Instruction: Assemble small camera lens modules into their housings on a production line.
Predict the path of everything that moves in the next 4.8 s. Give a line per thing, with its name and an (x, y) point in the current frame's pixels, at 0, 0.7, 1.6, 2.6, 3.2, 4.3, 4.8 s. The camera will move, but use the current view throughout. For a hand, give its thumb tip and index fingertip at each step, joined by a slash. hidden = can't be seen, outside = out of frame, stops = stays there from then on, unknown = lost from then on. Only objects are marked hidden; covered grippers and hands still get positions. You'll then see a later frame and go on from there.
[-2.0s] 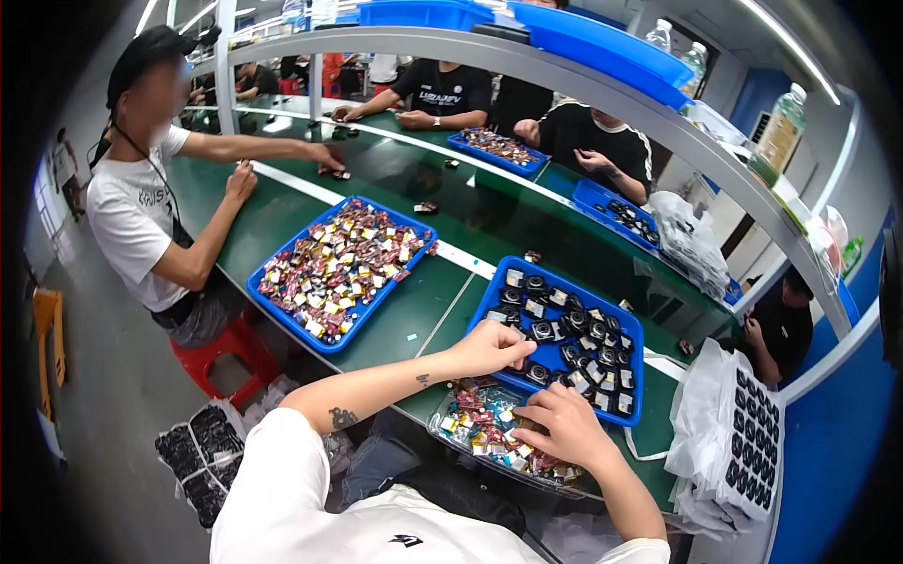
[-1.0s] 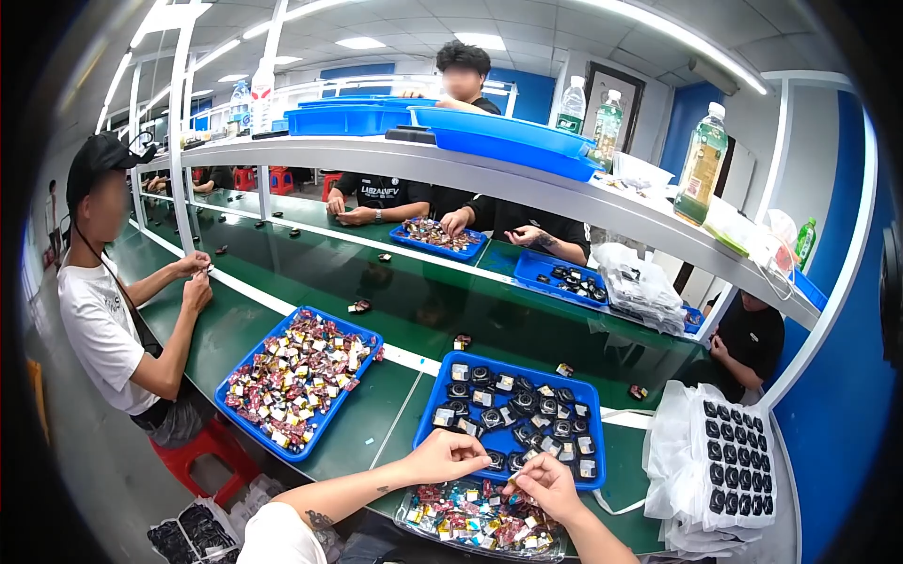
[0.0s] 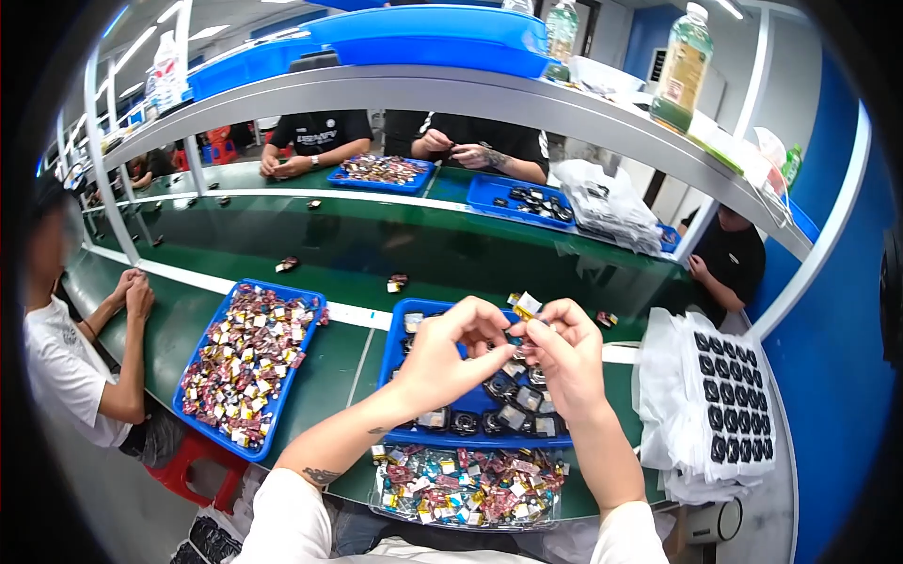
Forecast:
red circuit board with battery: (521, 319) (507, 336) (508, 339) (497, 347) (468, 340) (445, 304) (446, 308)
left hand: (513, 352)/(505, 328) (492, 341)/(493, 332) (495, 345)/(495, 330) (499, 340)/(507, 342) (497, 346)/(495, 344) (473, 312)/(471, 311) (478, 314)/(478, 307)
right hand: (534, 325)/(538, 319) (524, 327)/(507, 329) (510, 350)/(511, 336) (529, 338)/(532, 331) (524, 341)/(527, 327) (479, 461)/(456, 431) (460, 426)/(439, 412)

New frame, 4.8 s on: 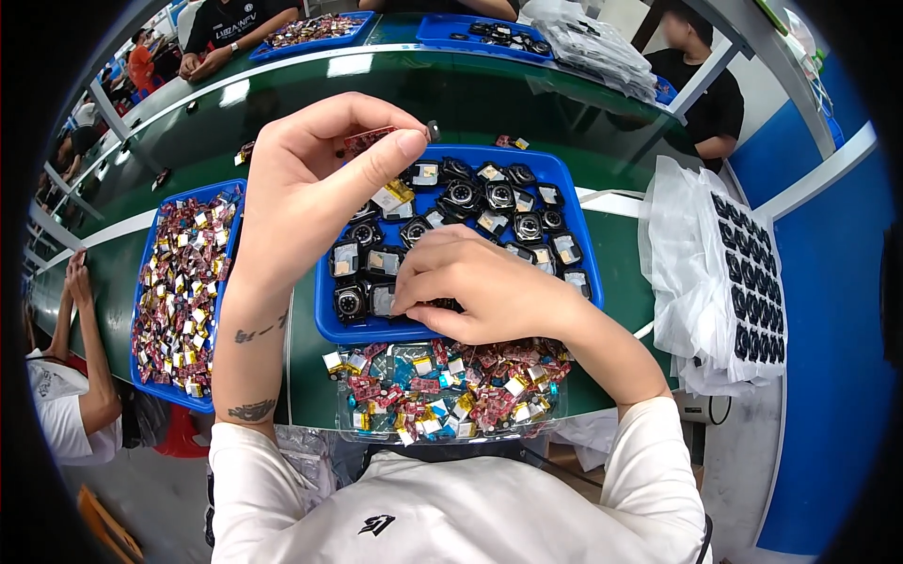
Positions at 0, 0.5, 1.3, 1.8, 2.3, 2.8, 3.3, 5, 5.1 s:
red circuit board with battery: (364, 141) (378, 155) (384, 185) (398, 197) (401, 199) (465, 185) (473, 186) (518, 149) (518, 149)
black plastic housing: hidden hidden (446, 208) (452, 207) (454, 210) (485, 185) (490, 187) (521, 159) (521, 159)
left hand: (419, 141)/(421, 131) (433, 155)/(429, 152) (426, 189)/(418, 190) (425, 199)/(415, 200) (428, 201)/(417, 194) (452, 208)/(443, 207) (462, 210)/(449, 203) (434, 134)/(398, 151) (434, 134)/(396, 151)
right hand: (425, 316)/(394, 301) (400, 310)/(401, 270) (446, 205)/(438, 173) (448, 216)/(434, 182) (452, 205)/(435, 181) (487, 173)/(479, 153) (480, 187)/(479, 164) (414, 278)/(404, 255) (398, 322)/(386, 298)

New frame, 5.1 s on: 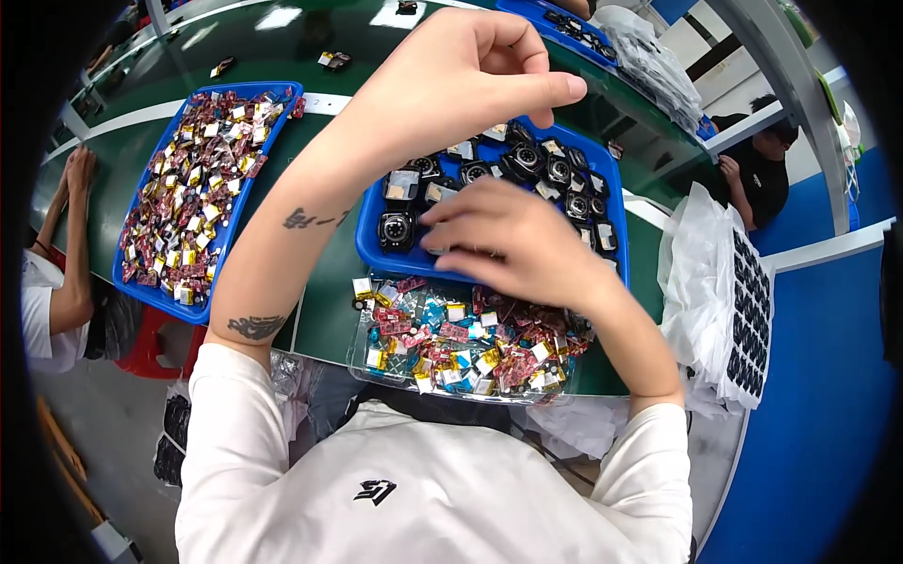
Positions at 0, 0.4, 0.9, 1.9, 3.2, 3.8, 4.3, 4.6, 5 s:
red circuit board with battery: hidden (401, 323) (561, 175) (601, 149) (537, 134) (555, 135) (538, 100) (535, 106) (528, 101)
black plastic housing: (487, 250) (487, 250) (487, 250) (487, 250) (487, 250) (487, 250) (487, 250) (485, 250) (527, 200)
left hand: (591, 90)/(542, 89) (605, 105)/(557, 108) (566, 155)/(554, 151) (558, 160)/(588, 151) (576, 155)/(569, 152) (590, 153)/(583, 155) (583, 127)/(574, 129) (584, 132)/(571, 136) (579, 128)/(565, 129)
right hand: (456, 258)/(450, 230) (424, 326)/(429, 311) (580, 181)/(570, 164) (618, 143)/(602, 132) (617, 158)/(603, 143) (610, 169)/(601, 170) (518, 253)/(501, 226) (490, 261)/(488, 226) (508, 227)/(525, 215)

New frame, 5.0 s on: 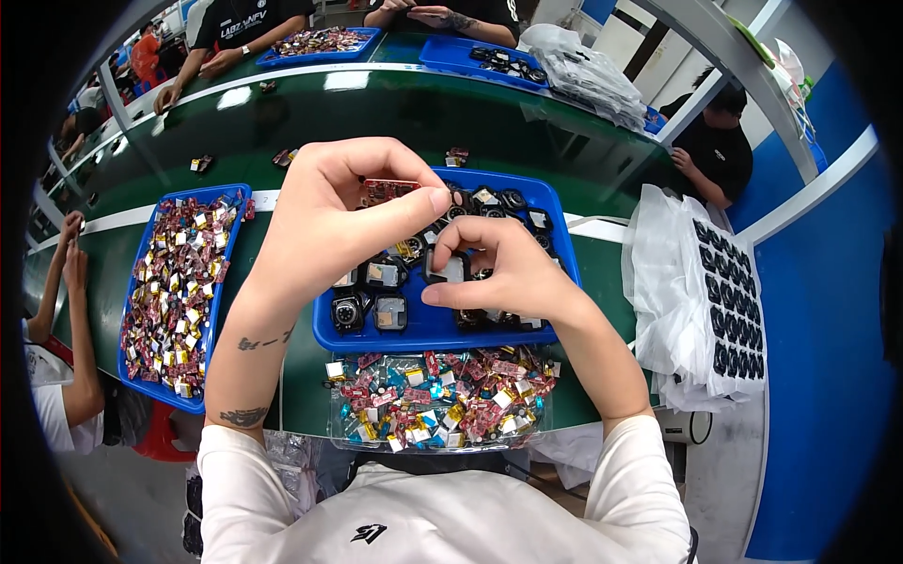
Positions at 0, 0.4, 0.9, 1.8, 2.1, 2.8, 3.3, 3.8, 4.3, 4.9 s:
red circuit board with battery: (391, 192) (409, 201) (413, 216) (426, 221) (466, 203) (497, 215) (492, 191) (559, 180) hidden hidden
black plastic housing: (447, 265) (473, 226) (466, 219) (472, 225) (488, 206) (514, 213) (498, 198) (554, 176) hidden hidden
left hand: (445, 200)/(435, 204) (446, 205)/(437, 211) (439, 215)/(429, 216) (450, 220)/(437, 216) (457, 210)/(448, 207) (474, 226)/(465, 224) (467, 194)/(450, 191) (441, 137)/(451, 180) (468, 172)/(430, 231) (482, 249)/(457, 245)
right hand: (434, 295)/(451, 279) (464, 215)/(460, 196) (465, 229)/(462, 182) (471, 220)/(468, 199) (499, 201)/(501, 181) (496, 212)/(505, 193) (505, 186)/(507, 171) (556, 168)/(555, 172) (423, 328)/(413, 309) (439, 338)/(436, 329)

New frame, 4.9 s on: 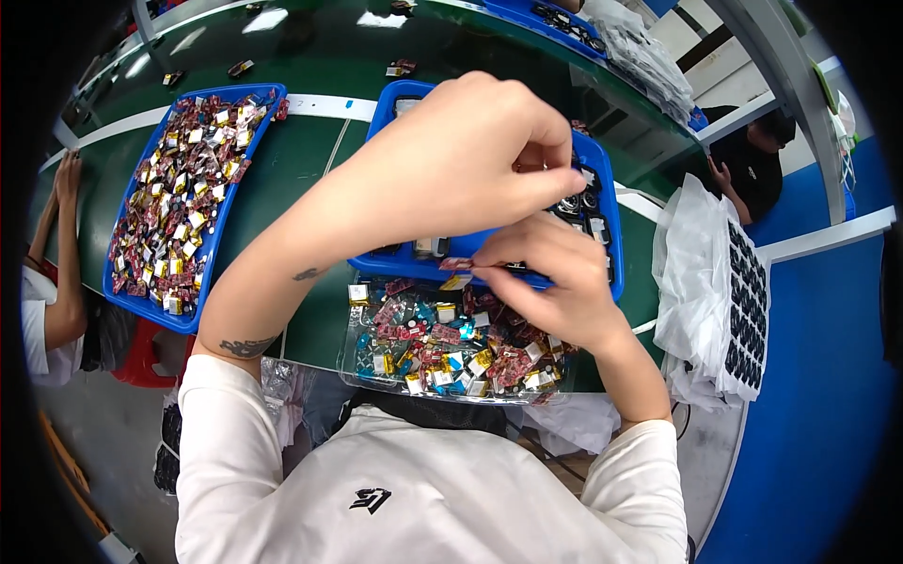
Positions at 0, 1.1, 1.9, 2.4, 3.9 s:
red circuit board with battery: (456, 265) (540, 252) (514, 233) (515, 193) (522, 229)
black plastic housing: hidden hidden (556, 245) (537, 246) (546, 250)
left hand: (572, 183)/(541, 174) (527, 256)/(536, 245) (540, 248)/(527, 244) (545, 216)/(527, 212) (536, 233)/(518, 240)
right hand: (491, 272)/(493, 262) (566, 268)/(560, 253) (563, 266)/(567, 256) (503, 315)/(512, 303) (546, 254)/(550, 224)

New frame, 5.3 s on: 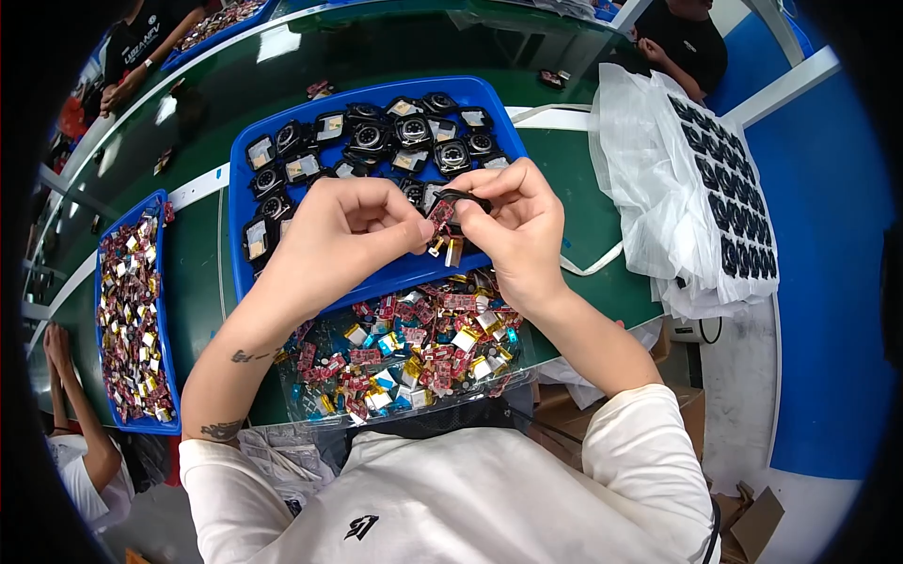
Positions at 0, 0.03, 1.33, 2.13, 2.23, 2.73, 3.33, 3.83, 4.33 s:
red circuit board with battery: (442, 214) (443, 215) (436, 206) (380, 153) (382, 157) (405, 221) (399, 253) (429, 290) (447, 265)
black plastic housing: (463, 206) (464, 206) (451, 206) (408, 157) (408, 160) (424, 228) (411, 245) (438, 279) hidden
left hand: (427, 230)/(418, 236) (432, 229)/(423, 236) (421, 214)/(396, 219) (376, 155)/(363, 165) (375, 160)/(362, 170) (393, 216)/(381, 214) unknown
right hand: (460, 202)/(478, 189) (461, 202)/(480, 190) (452, 211)/(469, 195) (433, 286)/(436, 285) (421, 300)/(415, 293) (450, 232)/(450, 208) (429, 263)/(410, 256) (454, 279)/(437, 280) (474, 252)/(458, 258)

